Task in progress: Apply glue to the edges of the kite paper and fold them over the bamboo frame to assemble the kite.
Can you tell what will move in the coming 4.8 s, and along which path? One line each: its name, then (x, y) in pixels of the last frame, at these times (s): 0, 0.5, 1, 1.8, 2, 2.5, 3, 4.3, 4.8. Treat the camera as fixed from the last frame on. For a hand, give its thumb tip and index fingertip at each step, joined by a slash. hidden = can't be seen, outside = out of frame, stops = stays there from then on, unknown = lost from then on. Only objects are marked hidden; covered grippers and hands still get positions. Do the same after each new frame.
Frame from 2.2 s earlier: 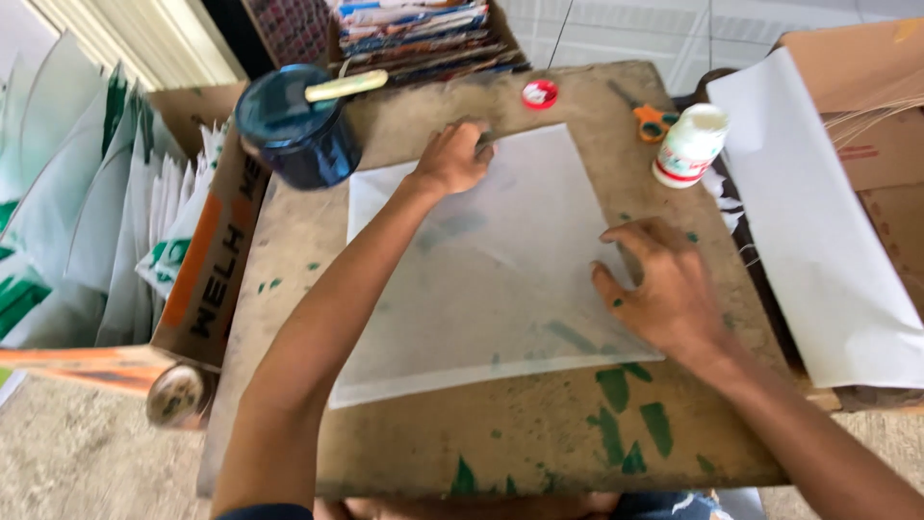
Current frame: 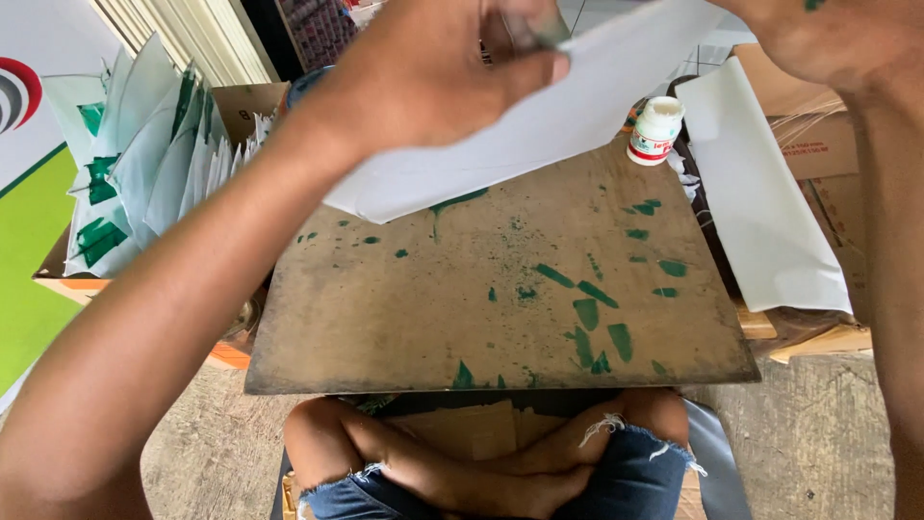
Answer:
white paper kite with bamboo frame: (556, 116) (534, 242) (505, 251) (509, 256) (511, 254) (510, 248) (518, 254) (515, 288) (507, 300)
left hand: (563, 62)/(538, 72) (608, 328)/(598, 323) (585, 342)/(604, 337) (601, 350)/(604, 348) (600, 348)/(608, 342) (606, 344)/(620, 338) (621, 265)/(605, 271) (557, 184)/(576, 173) (603, 152)/(580, 166)

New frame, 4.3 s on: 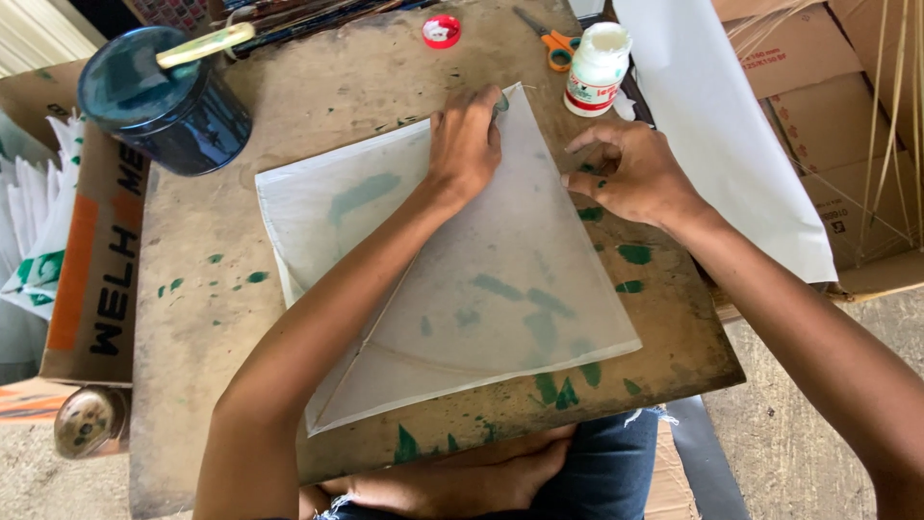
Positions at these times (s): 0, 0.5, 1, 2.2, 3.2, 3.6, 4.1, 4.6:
white paper kite with bamboo frame: (448, 260) (441, 276) (439, 294) (455, 306) stops
white glue jar with red label: (596, 69) (596, 69) (596, 69) (603, 107) (609, 106) (607, 106) (602, 79) (603, 77)
left hand: (474, 131)/(494, 114) (521, 84)/(496, 105) (523, 97)/(489, 96) (599, 140)/(583, 84) (584, 151)/(587, 96) (585, 155)/(584, 75) (566, 116)/(588, 52) (574, 109)/(584, 46)
right hand: (562, 183)/(567, 154) (604, 164)/(606, 136) (594, 142)/(629, 61) (586, 121)/(610, 65) (583, 129)/(612, 73) (581, 132)/(602, 83) (582, 121)/(602, 98) (586, 116)/(602, 102)

